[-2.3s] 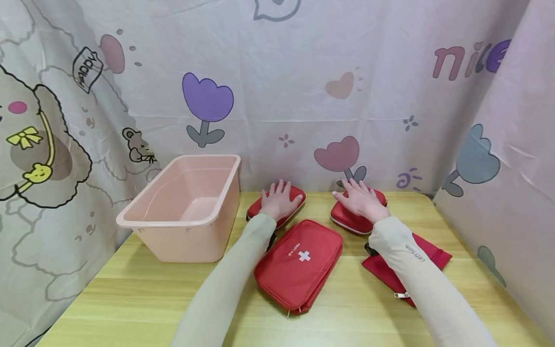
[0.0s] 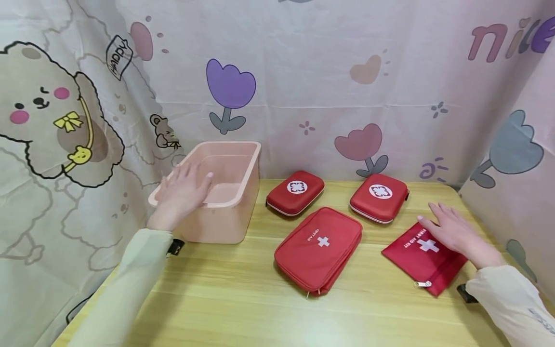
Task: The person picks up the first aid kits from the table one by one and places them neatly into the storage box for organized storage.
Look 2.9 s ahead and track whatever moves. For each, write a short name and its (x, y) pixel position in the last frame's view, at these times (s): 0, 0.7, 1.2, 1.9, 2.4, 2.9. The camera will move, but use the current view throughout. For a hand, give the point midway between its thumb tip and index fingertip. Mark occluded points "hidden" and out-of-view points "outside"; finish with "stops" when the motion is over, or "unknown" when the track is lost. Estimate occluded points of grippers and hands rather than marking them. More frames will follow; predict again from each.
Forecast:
left hand: (197, 165) (163, 173) (163, 181) stops
right hand: (423, 212) (437, 234) (429, 239) (419, 234) (441, 239) (447, 241)

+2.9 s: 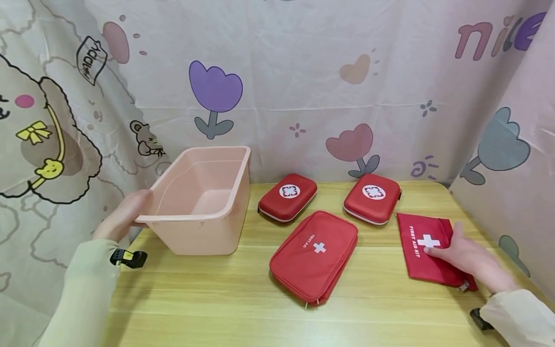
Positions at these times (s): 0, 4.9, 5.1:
flat red first aid pouch: (432, 250) (373, 178) (369, 179)
right hand: (443, 240) (393, 170) (388, 170)

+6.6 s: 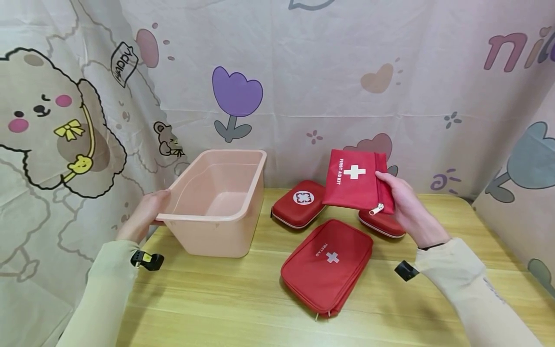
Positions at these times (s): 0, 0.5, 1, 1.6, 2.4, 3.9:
flat red first aid pouch: (357, 180) (347, 177) (333, 172) (320, 170) (304, 169) (275, 169)
right hand: (372, 172) (361, 169) (347, 165) (333, 162) (316, 161) (285, 161)

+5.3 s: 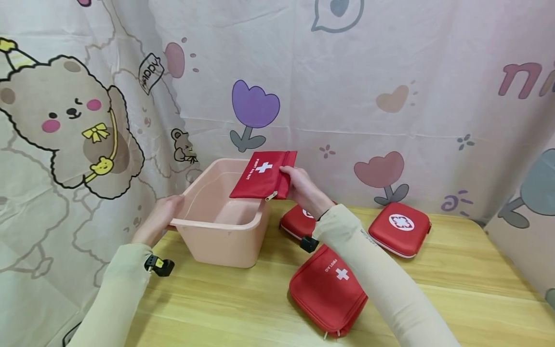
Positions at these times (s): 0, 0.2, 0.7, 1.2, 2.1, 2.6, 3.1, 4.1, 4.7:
flat red first aid pouch: (265, 175) (262, 176) (255, 176) (248, 178) (239, 185) (238, 190) (236, 192) (237, 218) (237, 218)
right hand: (273, 166) (272, 166) (264, 167) (255, 166) (240, 171) (237, 179) (232, 185) (221, 192) (234, 185)

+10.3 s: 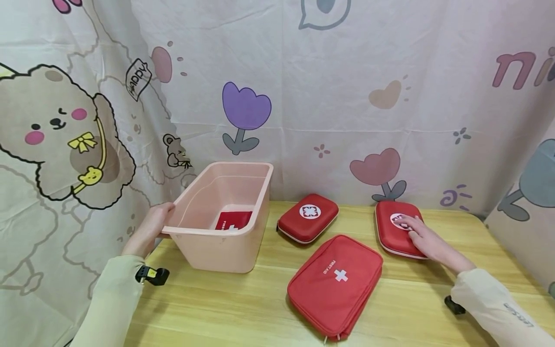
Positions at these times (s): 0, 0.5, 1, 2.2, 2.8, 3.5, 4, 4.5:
red hard-shell first aid case: (402, 228) (404, 229) (403, 230) (402, 230) (392, 220) (387, 210) (383, 205) (375, 199)
right hand: (401, 228) (412, 222) (408, 229) (410, 229) (401, 217) (398, 206) (394, 198) (386, 191)

